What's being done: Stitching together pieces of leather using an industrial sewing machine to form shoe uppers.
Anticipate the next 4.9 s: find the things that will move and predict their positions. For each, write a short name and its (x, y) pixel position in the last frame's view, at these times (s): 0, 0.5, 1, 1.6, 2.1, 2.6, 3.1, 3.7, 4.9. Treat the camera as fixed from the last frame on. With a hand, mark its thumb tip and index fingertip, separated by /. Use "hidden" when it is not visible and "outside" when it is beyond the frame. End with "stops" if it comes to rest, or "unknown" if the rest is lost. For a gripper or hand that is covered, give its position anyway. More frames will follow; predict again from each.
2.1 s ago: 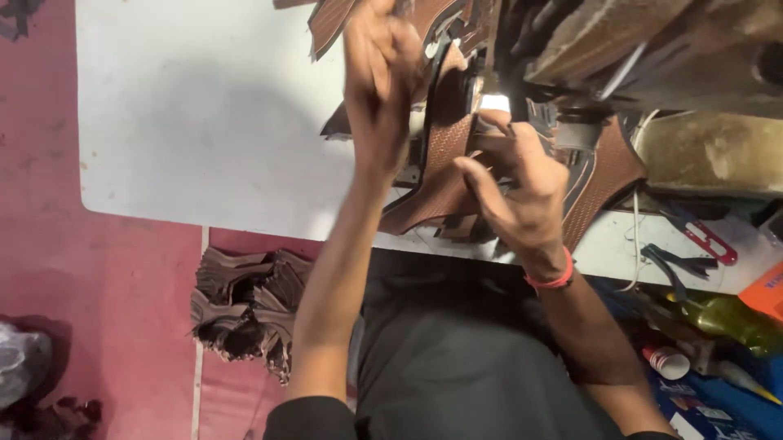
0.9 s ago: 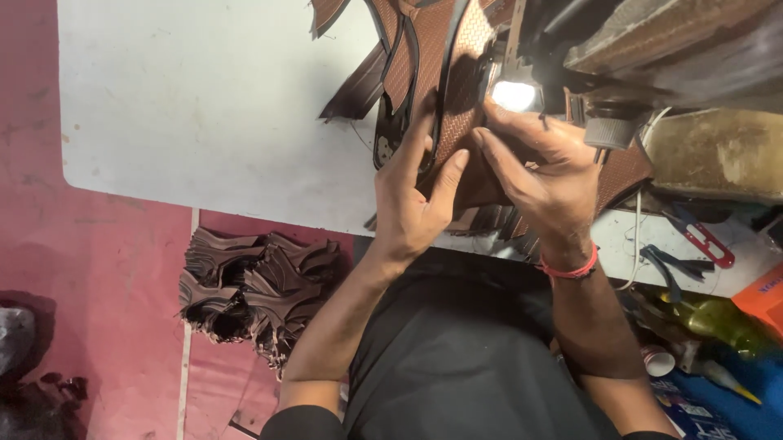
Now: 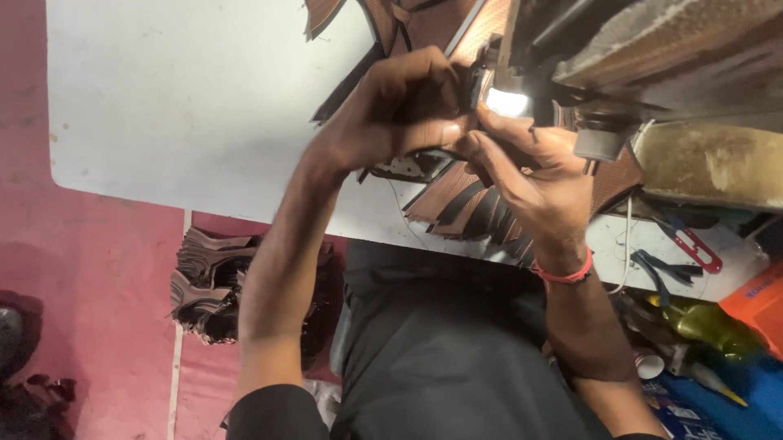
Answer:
brown woven-texture leather shoe upper: (459, 73) (446, 51) (438, 45) (409, 72) (441, 74) (447, 85) (424, 103) (443, 75) (419, 42)
left hand: (456, 131)/(449, 105) (456, 98)/(449, 66) (451, 79)/(448, 61) (450, 108)/(438, 83) (451, 117)/(455, 78) (454, 107)/(454, 83) (457, 125)/(457, 106) (453, 161)/(440, 126) (458, 118)/(453, 67)
right hand: (469, 144)/(475, 112) (456, 149)/(461, 118) (470, 128)/(468, 103) unknown

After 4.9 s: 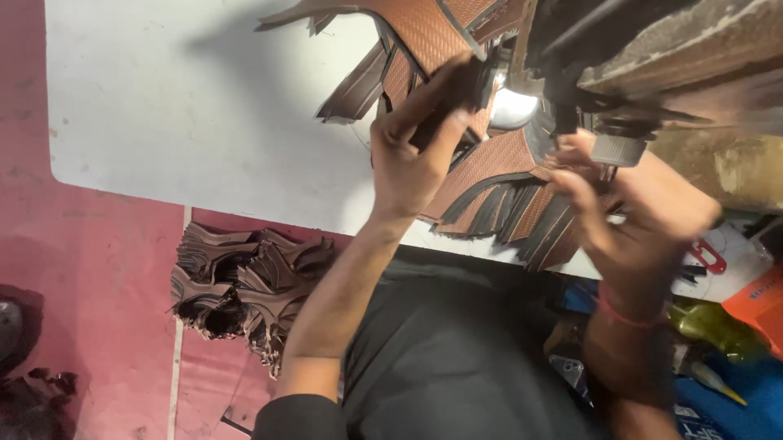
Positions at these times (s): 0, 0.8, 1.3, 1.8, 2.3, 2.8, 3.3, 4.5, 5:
brown woven-texture leather shoe upper: (431, 39) (447, 23) (444, 128) (452, 149) (461, 131) (466, 116) (464, 87) (470, 45) (472, 35)
left hand: (467, 117)/(464, 66) (475, 59)/(445, 17) (471, 122)/(477, 82) (463, 134)/(457, 86) (454, 133)/(445, 88) (457, 128)/(443, 86) (464, 134)/(417, 82) (462, 128)/(459, 78) (479, 85)/(474, 38)

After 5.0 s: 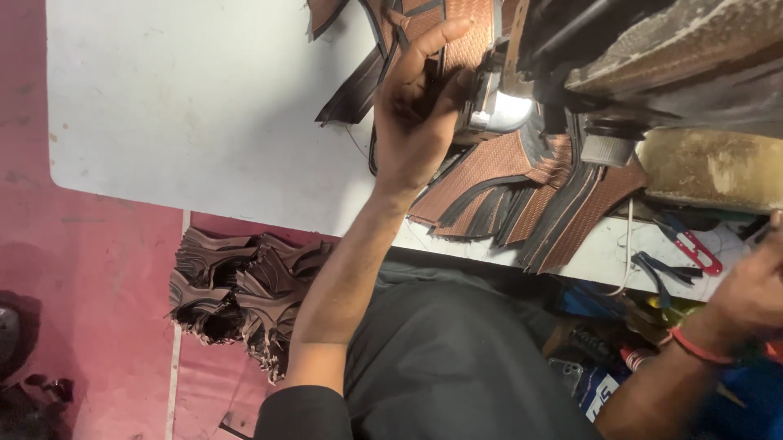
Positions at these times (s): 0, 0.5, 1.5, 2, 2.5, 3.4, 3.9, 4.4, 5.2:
brown woven-texture leather shoe upper: (466, 34) (457, 26) (457, 26) (457, 26) (457, 26) (457, 26) (457, 26) (454, 9) (417, 48)
brown woven-texture leather shoe upper: (592, 202) (592, 202) (660, 185) (650, 182) (506, 204) (443, 162) (451, 165) (444, 160) (445, 139)
left hand: (471, 82)/(464, 35) (492, 141)/(482, 134) (607, 216)/(612, 163) (576, 224)/(605, 179) (481, 199)/(479, 161) (452, 124)/(445, 88) (449, 116)/(434, 85) outside (450, 165)/(422, 109)
right hand: (763, 246)/(774, 256) outside/(767, 256) (692, 190)/(734, 170) (675, 184)/(730, 160) (507, 205)/(502, 208) (754, 248)/(757, 243) (585, 202)/(588, 169) (455, 151)/(479, 172) (468, 145)/(480, 109)

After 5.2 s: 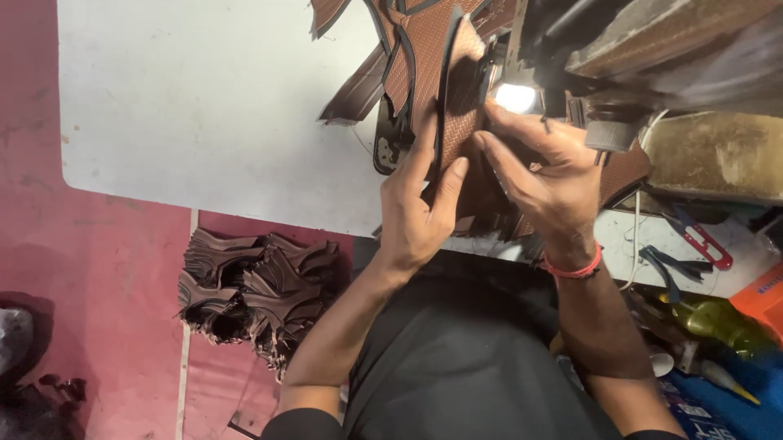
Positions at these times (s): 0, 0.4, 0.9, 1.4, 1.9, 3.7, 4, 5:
brown woven-texture leather shoe upper: (460, 132) (456, 128) (459, 83) (454, 46) (445, 42) (450, 74) (459, 70) (453, 76)
left hand: (460, 161)/(431, 104) (473, 175)/(426, 94) (468, 135)/(463, 106) (468, 88)/(464, 58) (464, 78)/(457, 52) (455, 110)/(446, 83) (459, 103)/(451, 73) (463, 161)/(453, 125)
right hand: (479, 140)/(491, 103) (481, 137)/(488, 106) (476, 150)/(483, 111) (467, 145)/(470, 114) (480, 124)/(480, 100) unknown

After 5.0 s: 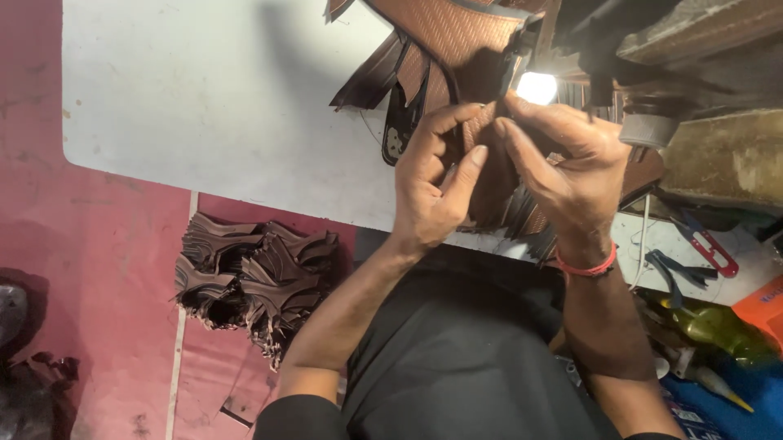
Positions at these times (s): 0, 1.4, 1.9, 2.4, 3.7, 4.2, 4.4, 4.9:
brown woven-texture leather shoe upper: (475, 64) (463, 32) (472, 27) (497, 45) (464, 143) (469, 129) (472, 122) (482, 102)
left hand: (479, 152)/(472, 115) (484, 78)/(471, 33) (490, 64)/(484, 14) (490, 15)/outside (466, 123)/(463, 87) (459, 151)/(445, 98) (461, 148)/(448, 94) (468, 115)/(452, 68)
right hand: (503, 122)/(514, 100) (679, 208)/(698, 185) unknown

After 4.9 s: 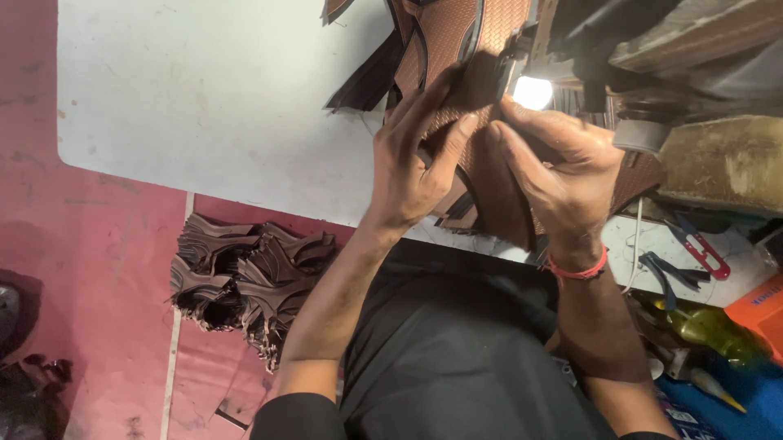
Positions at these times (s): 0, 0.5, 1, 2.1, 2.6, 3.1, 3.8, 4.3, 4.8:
brown woven-texture leather shoe upper: (483, 104) (480, 66) (487, 48) (490, 18) (486, 8) stops
brown woven-texture leather shoe upper: (630, 180) (630, 180) (630, 180) (630, 180) (654, 174) (689, 192) (480, 166) (472, 152) (494, 148)
left hand: (470, 117)/(456, 69) (481, 136)/(463, 105) (469, 138)/(467, 99) (486, 69)/(485, 40) (647, 220)/(650, 173) (577, 250)/(626, 209) (478, 123)/(472, 82) (482, 97)/(477, 60) (492, 92)/(492, 54)
right hand: (497, 131)/(509, 100) (501, 123)/(510, 97) (494, 126)/(505, 101) outside/(776, 266) outside (715, 202)/(748, 175) (493, 162)/(487, 158) (758, 185)/(760, 190) outside

